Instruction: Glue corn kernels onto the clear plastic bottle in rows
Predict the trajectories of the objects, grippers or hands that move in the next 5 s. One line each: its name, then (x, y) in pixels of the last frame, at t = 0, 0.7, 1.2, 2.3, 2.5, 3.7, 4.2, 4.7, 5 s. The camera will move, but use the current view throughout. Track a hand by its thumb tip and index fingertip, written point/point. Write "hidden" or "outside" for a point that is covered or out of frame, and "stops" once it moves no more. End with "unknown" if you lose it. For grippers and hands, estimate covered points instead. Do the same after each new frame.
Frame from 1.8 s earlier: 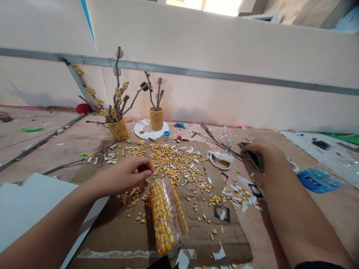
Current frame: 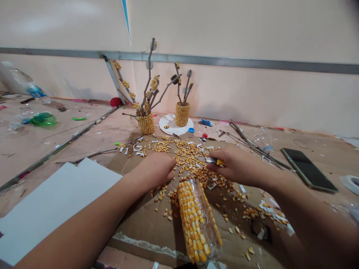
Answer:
yellow and black utility knife: (216, 161) (208, 174) (213, 165) (203, 175) (203, 175) (226, 181) (223, 199) (216, 205) (214, 203)
left hand: (169, 170)/(168, 173) (196, 168)/(192, 169) (193, 170)/(189, 168) (201, 174)/(192, 173) (202, 174)/(192, 173) (202, 175)/(194, 176) (188, 208)/(194, 182) (188, 207)/(192, 187) (188, 204)/(192, 188)
right hand: (208, 165)/(217, 168) (202, 171)/(187, 166) (196, 173)/(204, 171) (196, 184)/(205, 180) (195, 185)/(205, 181) (206, 174)/(199, 171) (216, 204)/(216, 213) (212, 220)/(212, 222) (212, 221)/(210, 222)

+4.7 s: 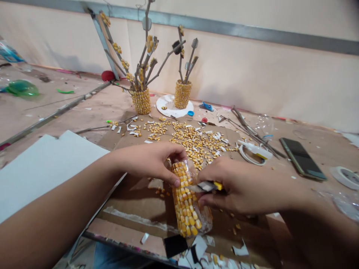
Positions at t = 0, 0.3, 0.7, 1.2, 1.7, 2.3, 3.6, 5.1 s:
clear plastic bottle covered with corn kernels: (190, 199) (191, 198) (191, 197) (187, 197) (180, 202) (189, 209) (190, 211) (169, 197)
yellow and black utility knife: (208, 186) (206, 184) (205, 184) (217, 156) (205, 157) (208, 163) (204, 163) (199, 155)
left hand: (179, 186)/(184, 168) (179, 184)/(185, 169) (180, 183)/(185, 168) (172, 174)/(180, 158) (152, 167)/(154, 168) (157, 155)/(162, 156) (147, 134)/(149, 135) (155, 127)/(158, 129)
right hand: (203, 199)/(202, 201) (202, 200)/(200, 201) (201, 200)/(203, 199) (198, 170)/(207, 172) (188, 166)/(187, 165) (195, 178)/(196, 175) (201, 181)/(202, 177) (189, 162)/(182, 156)

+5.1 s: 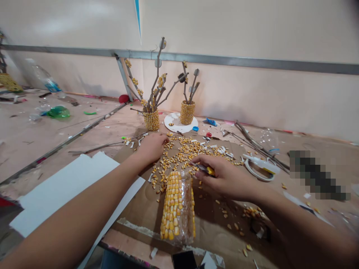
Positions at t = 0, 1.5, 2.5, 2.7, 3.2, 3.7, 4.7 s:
yellow and black utility knife: (206, 169) (213, 178) (207, 172) (207, 172) (208, 170) (227, 175) (206, 201)
left hand: (164, 142)/(168, 143) (197, 160)/(193, 167) (205, 169)/(201, 171) (204, 169)/(200, 171) (204, 174)/(199, 178) (200, 165)/(198, 168) (172, 195)/(178, 180)
right hand: (197, 175)/(190, 169) (203, 169)/(192, 164) (201, 186)/(209, 176) (200, 185)/(208, 176) (205, 177)/(214, 174) (202, 168)/(199, 165) (192, 221)/(192, 225)

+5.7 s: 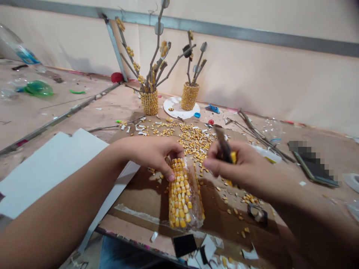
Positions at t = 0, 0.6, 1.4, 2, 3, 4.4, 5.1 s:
yellow and black utility knife: (225, 149) (219, 138) (210, 153) (201, 155) (212, 148) (210, 156) (214, 152)
left hand: (174, 180)/(177, 166) (169, 160)/(176, 156) (177, 146)/(177, 147) (176, 143)/(176, 144) (203, 152)/(202, 154) (210, 155)/(200, 156) (210, 149)/(200, 151)
right hand: (200, 165)/(212, 169) (214, 145)/(214, 147) (211, 157)/(211, 161) (215, 160)/(206, 161) (208, 151)/(203, 149) (204, 164)/(209, 163) (202, 155)/(213, 160)

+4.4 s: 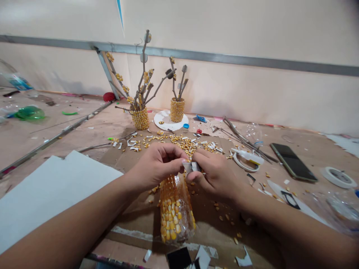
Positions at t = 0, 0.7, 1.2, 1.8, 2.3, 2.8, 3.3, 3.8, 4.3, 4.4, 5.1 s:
yellow and black utility knife: (194, 167) (197, 163) (209, 153) (214, 159) (197, 204) (198, 197) (197, 199) (194, 205) (217, 146) (211, 149) (206, 154)
left hand: (192, 167)/(185, 167) (192, 161)/(184, 163) (189, 163)/(185, 165) (191, 165)/(184, 165) (165, 198)/(179, 171) (171, 197)/(176, 175) (167, 195)/(176, 175) (168, 198)/(176, 175) (167, 198)/(176, 172) (165, 195)/(177, 170) (172, 152)/(168, 155)
right hand: (187, 175)/(196, 173) (186, 167)/(198, 170) (195, 152)/(198, 158) (192, 163)/(191, 167) (193, 222)/(193, 229) (190, 223)/(190, 219) (192, 221)/(194, 220) (187, 222)/(189, 218) (208, 150)/(208, 153) (207, 156)/(205, 158) (206, 161)/(208, 163)

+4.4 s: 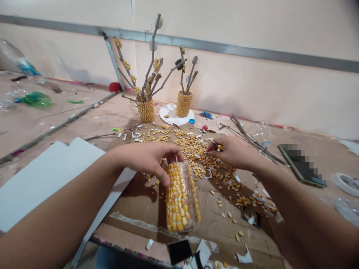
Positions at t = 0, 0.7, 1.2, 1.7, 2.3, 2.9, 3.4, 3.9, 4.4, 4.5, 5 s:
yellow and black utility knife: (217, 146) (211, 150) (214, 147) (207, 153) (215, 145) (206, 155) (202, 161) (211, 142) (229, 152) (227, 141) (222, 153)
left hand: (169, 187)/(181, 164) (178, 145)/(174, 148) (178, 146)/(175, 149) (177, 148)/(176, 152) (192, 159)/(196, 161) (195, 151)/(190, 154) (196, 157)/(193, 160) (198, 161)/(193, 163) (195, 157)/(194, 160) (193, 154)/(193, 158) (195, 156)/(192, 155)
right hand: (212, 152)/(210, 154) (210, 157)/(212, 159) (211, 155)/(211, 157) (212, 159)/(211, 160) (200, 157)/(200, 159) (207, 164)/(209, 165) (198, 170)/(203, 168) (209, 149)/(213, 158) (201, 152)/(201, 157) (202, 146)/(206, 155) (201, 161)/(204, 170)

